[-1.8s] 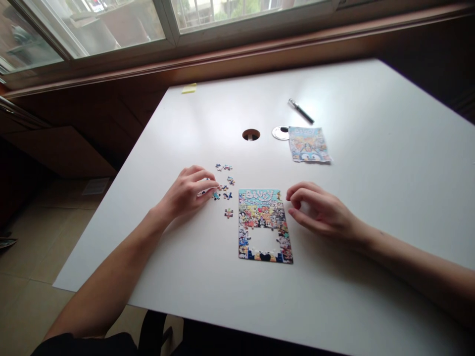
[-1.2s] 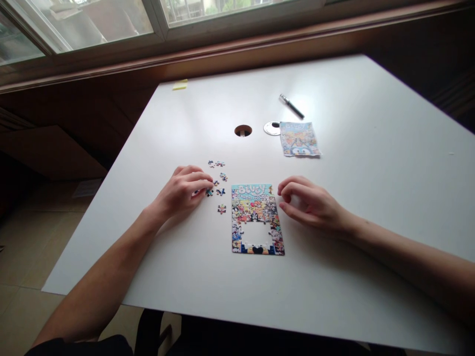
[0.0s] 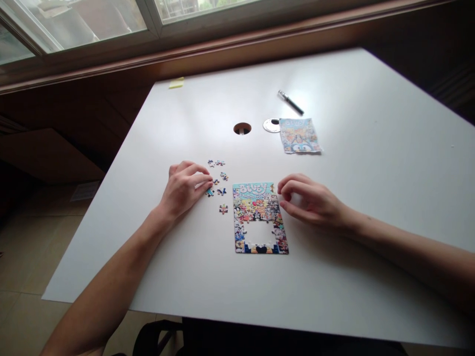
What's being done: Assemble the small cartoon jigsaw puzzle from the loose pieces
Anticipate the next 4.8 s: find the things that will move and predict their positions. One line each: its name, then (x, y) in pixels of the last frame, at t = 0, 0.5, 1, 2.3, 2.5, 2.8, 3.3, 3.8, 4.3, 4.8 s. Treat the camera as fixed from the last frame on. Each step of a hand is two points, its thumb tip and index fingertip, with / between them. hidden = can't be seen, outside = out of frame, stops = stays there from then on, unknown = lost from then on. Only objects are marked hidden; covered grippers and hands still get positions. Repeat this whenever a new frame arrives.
multicolored jigsaw piece: (215, 182) (247, 220) (248, 224) stops
left hand: (211, 182)/(212, 183) (245, 222)/(243, 220) (248, 225)/(246, 223) (241, 231)/(246, 229) (241, 232)/(245, 229) (237, 222)/(242, 221) (238, 232)/(245, 231) (241, 235)/(247, 232) (194, 180)/(197, 182) (203, 188)/(208, 190)
right hand: (284, 204)/(288, 205) (284, 208)/(286, 207) (283, 211)/(282, 209) (278, 244)/(254, 225) (278, 244)/(253, 224) (279, 243)/(255, 225) (279, 244)/(258, 228) (278, 242)/(258, 227) (290, 197)/(303, 205) (287, 209)/(288, 207)

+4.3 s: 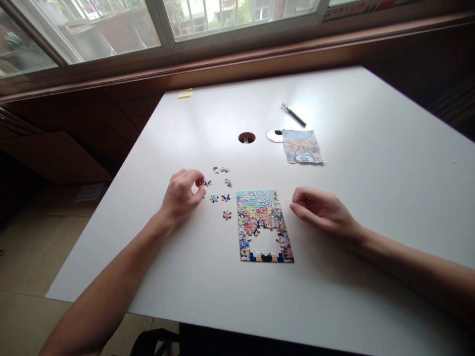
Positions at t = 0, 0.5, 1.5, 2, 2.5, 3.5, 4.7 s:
orange and blue jigsaw piece: (227, 215) (227, 215) (227, 215) (227, 215) (227, 215) (250, 225) (261, 229)
left hand: (199, 185)/(201, 187) (208, 193)/(212, 195) (191, 180)/(197, 180) (199, 184)/(206, 184) (214, 202)/(217, 203) (247, 224)/(246, 216) (264, 234)/(261, 226)
right hand: (292, 205)/(305, 214) (289, 217)/(290, 215) (285, 239)/(265, 219) (285, 238)/(265, 218) (285, 238)/(265, 218) (284, 238)/(266, 220) (284, 241)/(265, 231)

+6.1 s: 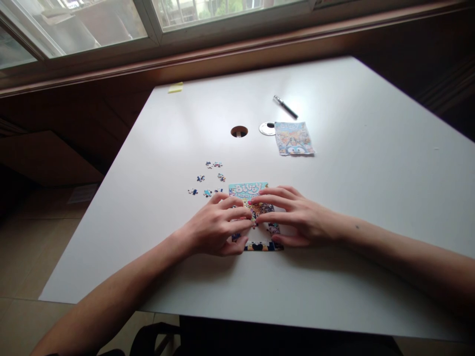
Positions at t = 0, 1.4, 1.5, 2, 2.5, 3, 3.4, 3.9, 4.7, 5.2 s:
colorful patterned jigsaw piece: (221, 178) (221, 178) (221, 178) (221, 178) (221, 178) (221, 178) (221, 178) (213, 183) (216, 182) (267, 224)
left hand: (245, 234)/(252, 229) (192, 176)/(199, 174) (194, 177)/(201, 175) (216, 190)/(226, 185) (207, 179)/(216, 177) (193, 173)/(200, 172) (212, 180)/(222, 172) (214, 182)/(218, 186) (212, 183)/(214, 184) (254, 223)/(262, 227)
right hand: (274, 234)/(257, 223) (283, 196)/(284, 196) (284, 193)/(289, 196) (284, 194)/(295, 196) (286, 194)/(296, 196) (285, 192)/(296, 196) (281, 193)/(292, 196) (281, 194)/(291, 196) (282, 195)/(291, 196) (281, 199)/(289, 201)

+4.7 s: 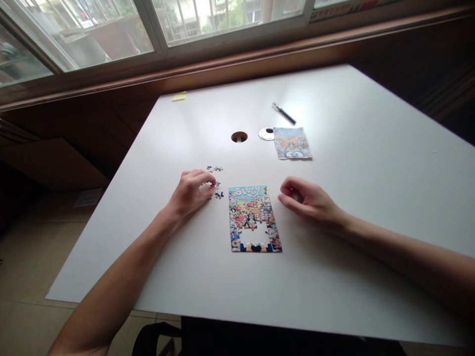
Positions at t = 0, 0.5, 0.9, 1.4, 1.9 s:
colorful patterned jigsaw piece: (216, 185) (265, 225) stops
left hand: (213, 186)/(215, 187) (254, 225)/(262, 228) (258, 226)/(263, 229) (260, 225)/(262, 229) (243, 223)/(254, 224)
right hand: (281, 197)/(289, 199) (279, 201)/(287, 203) (275, 207)/(275, 207) (273, 211)/(269, 209) (274, 222)/(272, 224)

